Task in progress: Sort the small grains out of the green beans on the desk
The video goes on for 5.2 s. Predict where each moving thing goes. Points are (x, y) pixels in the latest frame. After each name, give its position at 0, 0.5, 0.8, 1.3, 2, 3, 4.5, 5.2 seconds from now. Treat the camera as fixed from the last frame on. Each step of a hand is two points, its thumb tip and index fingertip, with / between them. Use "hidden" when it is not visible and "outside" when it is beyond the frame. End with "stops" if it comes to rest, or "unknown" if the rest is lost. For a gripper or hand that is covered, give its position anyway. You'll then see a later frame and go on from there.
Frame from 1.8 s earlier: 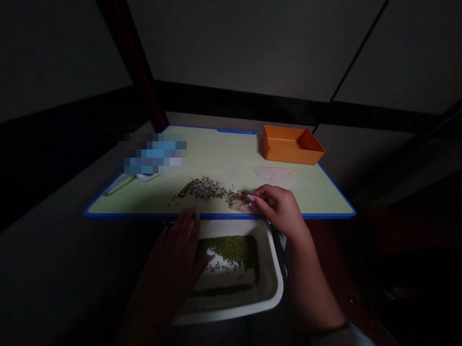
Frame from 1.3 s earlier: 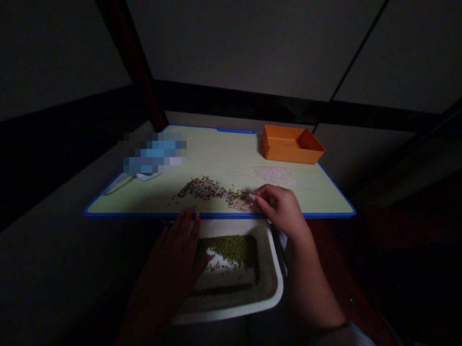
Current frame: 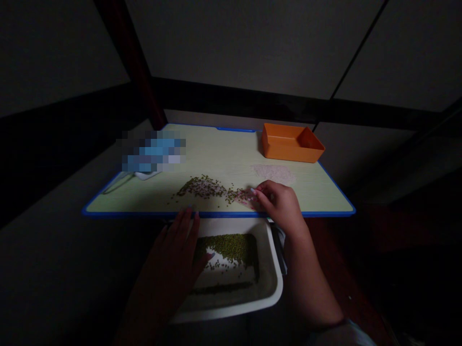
right hand: (255, 191)/(255, 195) (251, 193)/(251, 197) (250, 194)/(250, 198) (249, 192)/(250, 196) (247, 190)/(247, 194) (247, 190)/(245, 194) (245, 192)/(243, 195) (245, 192)/(246, 193)

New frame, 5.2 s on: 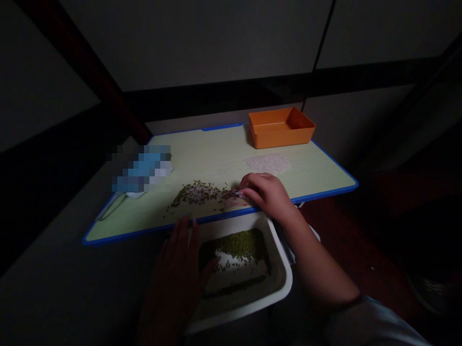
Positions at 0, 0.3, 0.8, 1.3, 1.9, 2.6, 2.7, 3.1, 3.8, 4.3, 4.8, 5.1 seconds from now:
small batch of pale grains mixed with green beans: (231, 199) (231, 200) (230, 200) (230, 200) (227, 201) (226, 203) (227, 203) (226, 202) (225, 201) (232, 193) (243, 188) (249, 188)
right hand: (238, 190)/(240, 191) (236, 191)/(237, 192) (235, 194)/(235, 192) (238, 194)/(232, 193) (232, 195)/(228, 190) (230, 197)/(225, 194) (230, 196)/(225, 194) (229, 196)/(225, 194) (233, 199)/(237, 201) (242, 190)/(244, 191) (256, 182)/(256, 183) (262, 182)/(262, 183)

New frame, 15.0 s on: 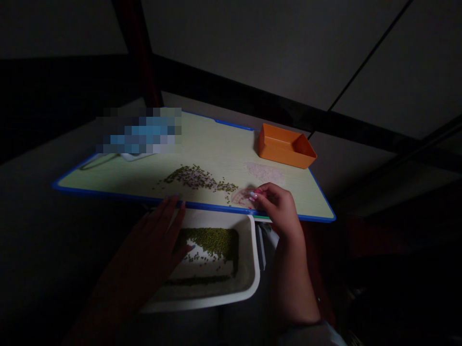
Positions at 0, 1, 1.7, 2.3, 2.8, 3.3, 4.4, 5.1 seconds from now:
small batch of pale grains mixed with green beans: (243, 197) (240, 194) (235, 197) (241, 194) (239, 195) (239, 194) (232, 196) (228, 197)
right hand: (253, 195)/(254, 196) (251, 192)/(251, 195) (247, 195)/(247, 197) (252, 192)/(253, 194) (250, 191)/(251, 194) (249, 191)/(250, 193) (243, 190)/(242, 192) (237, 191)/(235, 191)

